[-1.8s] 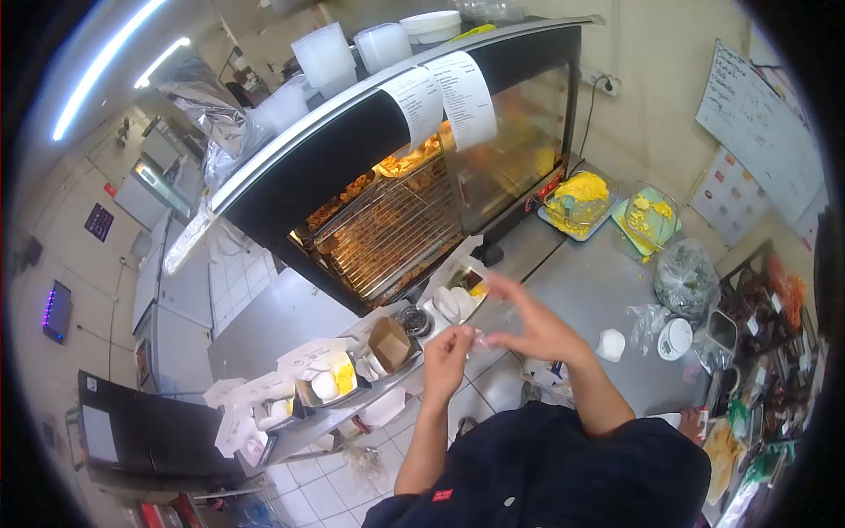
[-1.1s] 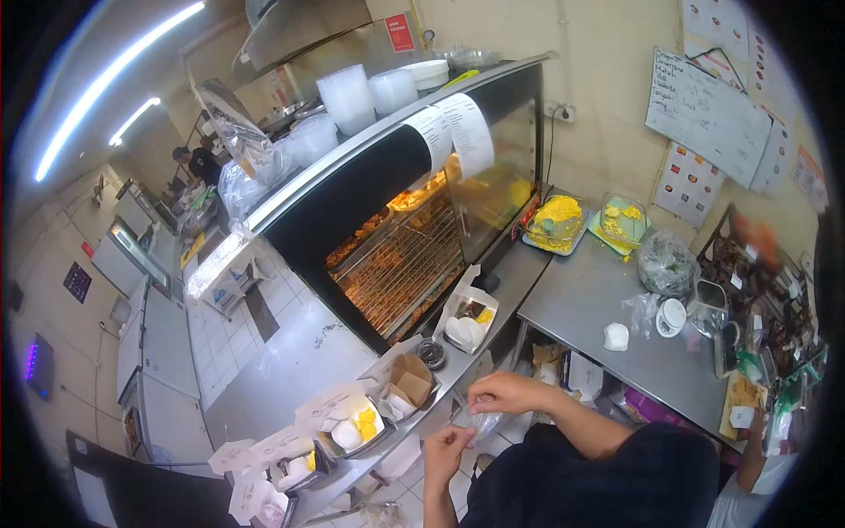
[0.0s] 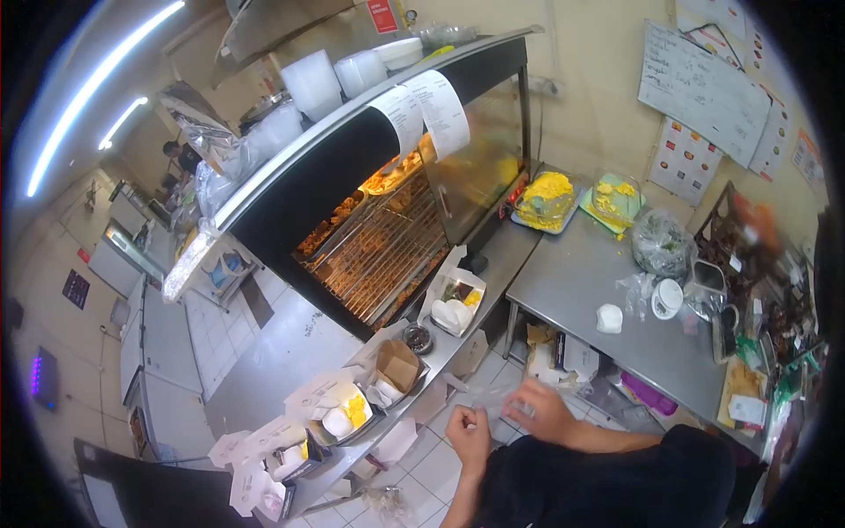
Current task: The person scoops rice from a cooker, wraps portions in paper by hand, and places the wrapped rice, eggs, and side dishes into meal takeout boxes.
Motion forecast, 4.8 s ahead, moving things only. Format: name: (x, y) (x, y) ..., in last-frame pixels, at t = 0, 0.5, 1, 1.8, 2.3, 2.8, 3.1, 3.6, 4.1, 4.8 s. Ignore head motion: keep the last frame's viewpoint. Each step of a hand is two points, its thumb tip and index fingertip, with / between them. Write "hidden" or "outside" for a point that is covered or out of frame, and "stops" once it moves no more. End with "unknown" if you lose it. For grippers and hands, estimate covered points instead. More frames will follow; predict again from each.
teal serving spoon: (536, 203) (536, 203) (536, 203) (536, 203) (539, 168) (531, 194) (538, 201) (551, 213) (595, 232) (219, 439)
portion of scrambled egg: hidden hidden hidden hidden hidden hidden hidden (548, 207) (590, 232) (199, 453)
left hand: (480, 406)/(476, 422) (550, 380)/(546, 391) (604, 368)/(597, 368) (564, 309)/(560, 306) (551, 218)/(545, 220) (554, 216)/(546, 220) (555, 217)/(545, 221) (557, 227)/(550, 226) (473, 396)/(475, 393) (270, 513)/(258, 520)
right hand: (508, 405)/(509, 394) (546, 354)/(526, 341) (599, 306)/(554, 297) (545, 200)/(550, 200) (551, 175)/(552, 174) (546, 203)/(543, 201) (553, 213)/(549, 211) (559, 199)/(563, 201) (551, 194)/(546, 195) (206, 445)/(208, 445)

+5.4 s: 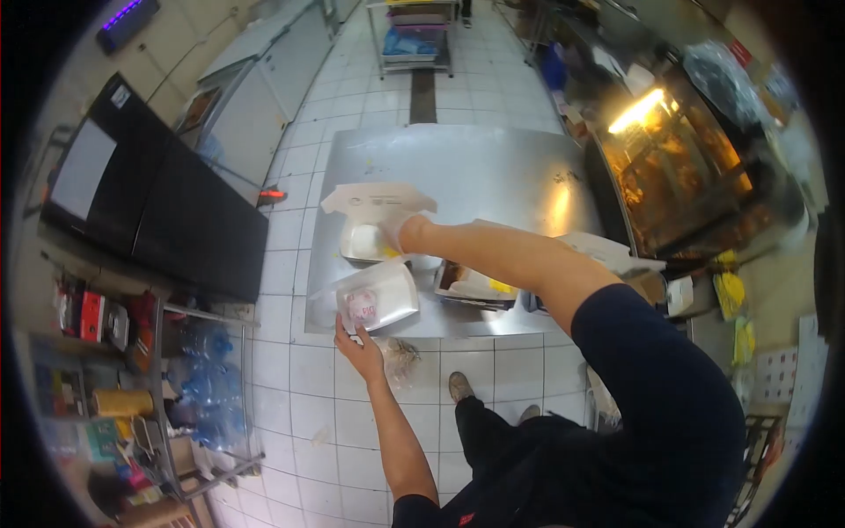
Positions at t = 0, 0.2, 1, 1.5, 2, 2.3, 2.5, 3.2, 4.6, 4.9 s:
teal serving spoon: hidden hidden (374, 186) (736, 325) (727, 296) (721, 280) stops
small packet of green vegetables: hidden hidden hidden hidden hidden hidden hidden (747, 395) (733, 428) (735, 442)
left hand: (361, 327)/(341, 317) (360, 326)/(339, 315) (351, 325)/(341, 315) (458, 399)/(444, 398) (595, 411)/(593, 403) (628, 412)/(623, 409) (651, 407)/(645, 404) (736, 396)/(735, 386) (734, 429)/(734, 424) (733, 447)/(732, 443)
right hand: (396, 239)/(392, 236) (400, 232)/(398, 231) (402, 201)/(405, 193) (751, 348)/(750, 345) (752, 355)/(753, 351) (738, 395)/(741, 390) (747, 399)/(748, 396) (756, 389)/(755, 383) unknown

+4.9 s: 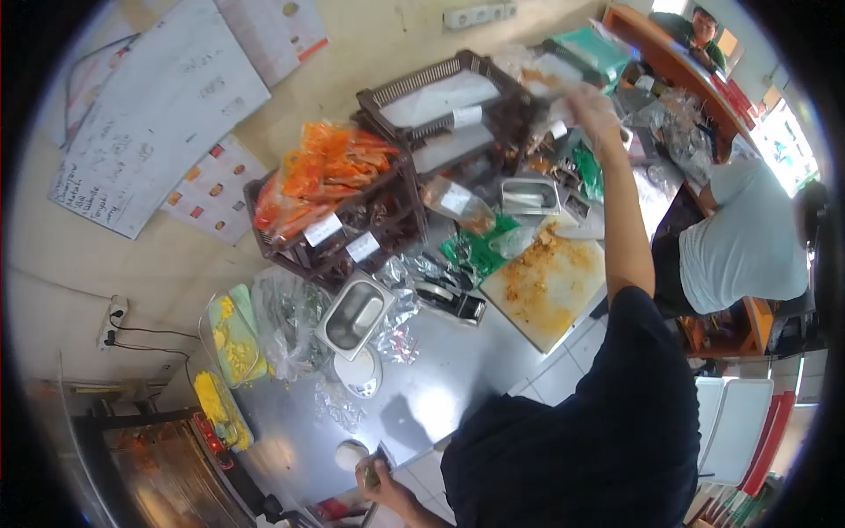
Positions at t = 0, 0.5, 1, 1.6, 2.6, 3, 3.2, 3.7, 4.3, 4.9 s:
small packet of green vegetables: (371, 471) (392, 447) (388, 468) (331, 433) (312, 448) (304, 454) outside outside stops
small packet of green vegetables: hidden hidden hidden hidden hidden (313, 462) outside outside outside outside
small dark sauce packet: hidden hidden hidden hidden (591, 411) (511, 446) (447, 513) outside outside outside
left hand: (379, 462)/(374, 458) (408, 419)/(405, 419) (388, 445)/(386, 445) (291, 429)/(288, 425) (237, 324)/(251, 324) outside/(302, 514) outside outside outside outside
right hand: (568, 88)/(561, 89) (448, 138)/(453, 138) (444, 139)/(447, 130) (444, 140)/(447, 129) (567, 456)/(569, 436) (502, 482)/(506, 461) outside/(448, 521) outside outside outside

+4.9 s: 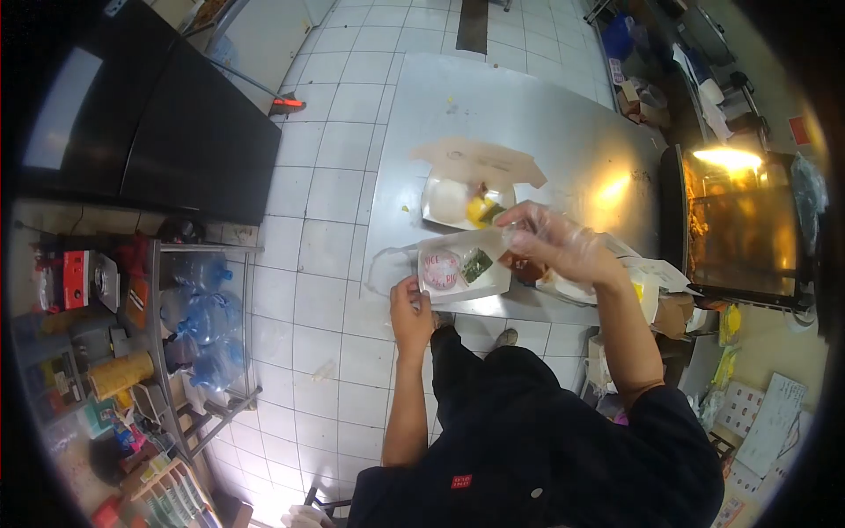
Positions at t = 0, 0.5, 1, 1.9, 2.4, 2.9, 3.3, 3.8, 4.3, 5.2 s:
portion of scrambled egg: (478, 210) (478, 210) (481, 211) (485, 311) (546, 292) stops
white takeout box with wrapped rice: (469, 195) (471, 201) (472, 198) (447, 303) (513, 275) (513, 275) (513, 275) (513, 275) (513, 275) (472, 255)
small packet of green vegetables: (492, 213) (492, 213) (499, 217) (484, 320) hidden hidden hidden hidden hidden hidden
small dark sauce packet: (481, 190) (481, 190) (480, 191) (509, 291) (576, 286) stops
printed order receipt: hidden hidden hidden hidden hidden (801, 327) (772, 380) (713, 415) (673, 402) (439, 270)
left hand: (428, 293)/(418, 281) (397, 306)/(389, 297) (432, 186)/(425, 187) (374, 286)/(360, 273) (432, 263)/(417, 245) (515, 371)/(496, 362) (689, 409)/(692, 404) (698, 413)/(703, 403) (665, 404)/(676, 400) (442, 283)/(423, 263)
right hand: (514, 241)/(504, 225) (495, 161)/(489, 134) (519, 332)/(518, 328) (515, 303)/(510, 308) (615, 400)/(604, 397) (798, 344)/(798, 336) (764, 391)/(761, 387) (723, 421)/(731, 413) (675, 407)/(684, 385) (485, 264)/(463, 249)

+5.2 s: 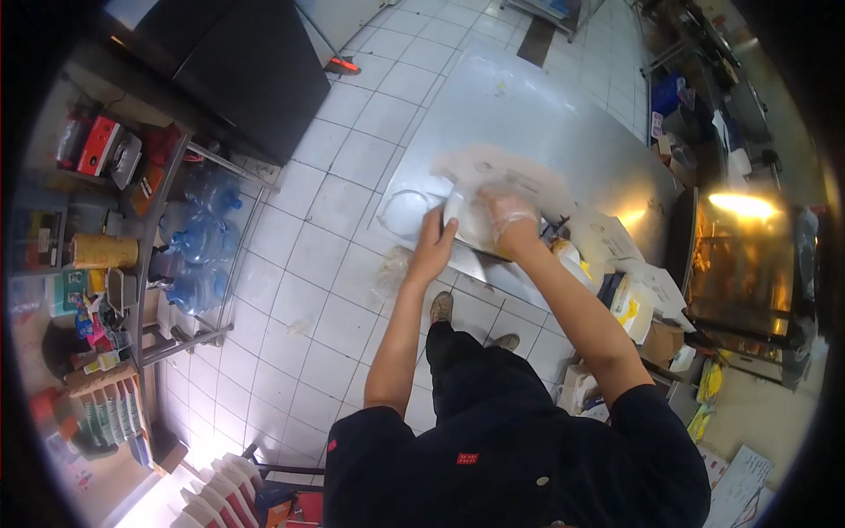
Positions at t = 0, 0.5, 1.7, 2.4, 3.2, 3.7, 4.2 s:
white takeout box with wrapped rice: (486, 211) (487, 205) (540, 220) stops
left hand: (454, 220)/(440, 202) (445, 210)/(440, 195) (482, 201)/(477, 186) (463, 488)/(460, 484) (523, 498)/(527, 491) (594, 400)/(603, 393) (553, 457)/(559, 443)
right hand: (499, 213)/(482, 193) (498, 233)/(501, 200) (607, 348)/(593, 343) (503, 384)/(502, 384) (441, 517)/(434, 511) (451, 502)/(445, 498) (552, 489)/(539, 488)

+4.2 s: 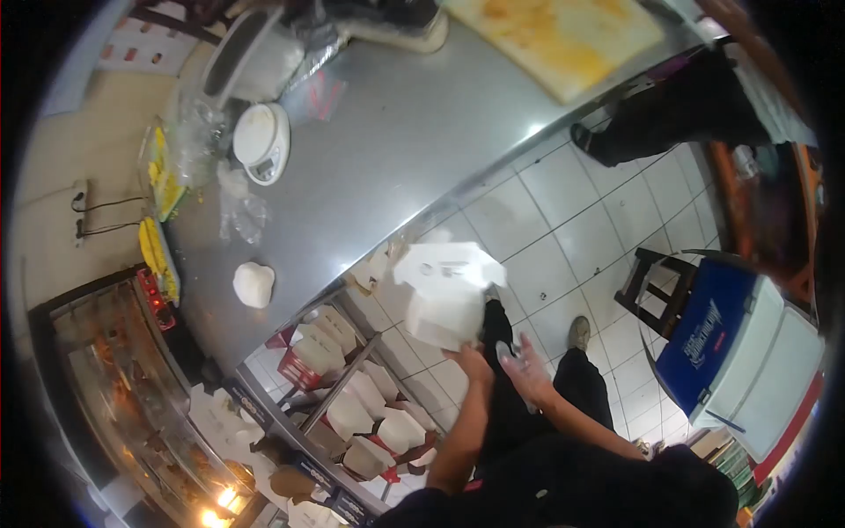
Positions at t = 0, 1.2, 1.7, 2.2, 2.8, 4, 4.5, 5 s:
white takeout box with orange and navy outside: (446, 296) (744, 475) (725, 462) (646, 460) (631, 513) outside outside outside
left hand: (466, 340)/(445, 342) (690, 497)/(680, 474) (665, 474)/(655, 457) (605, 494)/(601, 472) (582, 495)/(580, 478) outside unknown
right hand: (502, 362)/(523, 336) (752, 432)/(753, 426) (760, 434)/(754, 419) (723, 289)/(724, 287) (754, 249)/(758, 236) outside unknown

